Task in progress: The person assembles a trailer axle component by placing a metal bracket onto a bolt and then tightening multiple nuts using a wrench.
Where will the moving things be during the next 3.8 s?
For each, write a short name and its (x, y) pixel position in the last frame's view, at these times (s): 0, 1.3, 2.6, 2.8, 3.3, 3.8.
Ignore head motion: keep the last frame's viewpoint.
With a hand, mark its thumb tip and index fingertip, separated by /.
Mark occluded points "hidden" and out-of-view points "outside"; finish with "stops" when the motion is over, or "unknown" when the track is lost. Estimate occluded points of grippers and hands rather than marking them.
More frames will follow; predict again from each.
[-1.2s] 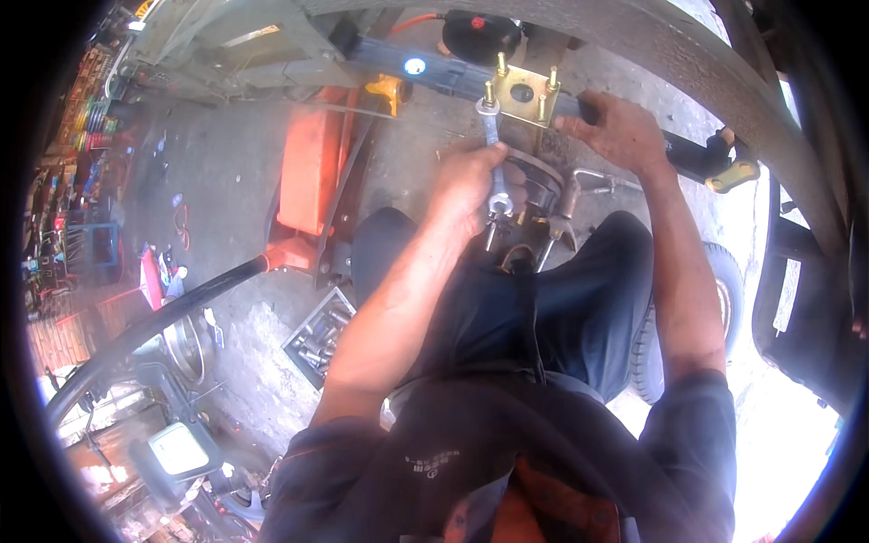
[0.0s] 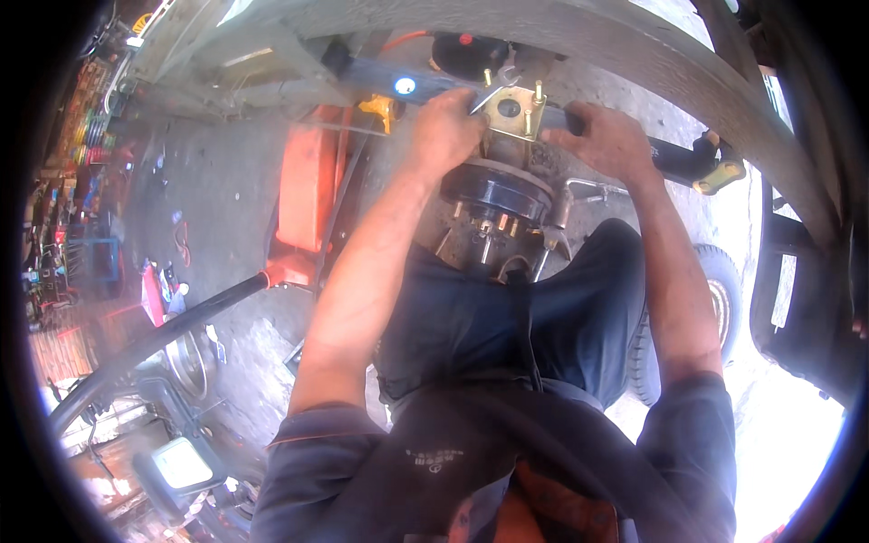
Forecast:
silver open-end wrench: (474, 106) (466, 169) (377, 149) (387, 143) (376, 238) (407, 248)
left hand: (494, 110)/(474, 102) (465, 177)/(474, 167) (374, 139)/(384, 138) (388, 139)/(395, 145) (378, 235)/(382, 231) (407, 251)/(413, 245)
right hand: (547, 132)/(575, 115) (541, 109)/(581, 123) (569, 99)/(582, 107) (574, 96)/(591, 101) (597, 94)/(612, 83) (593, 144)/(586, 130)

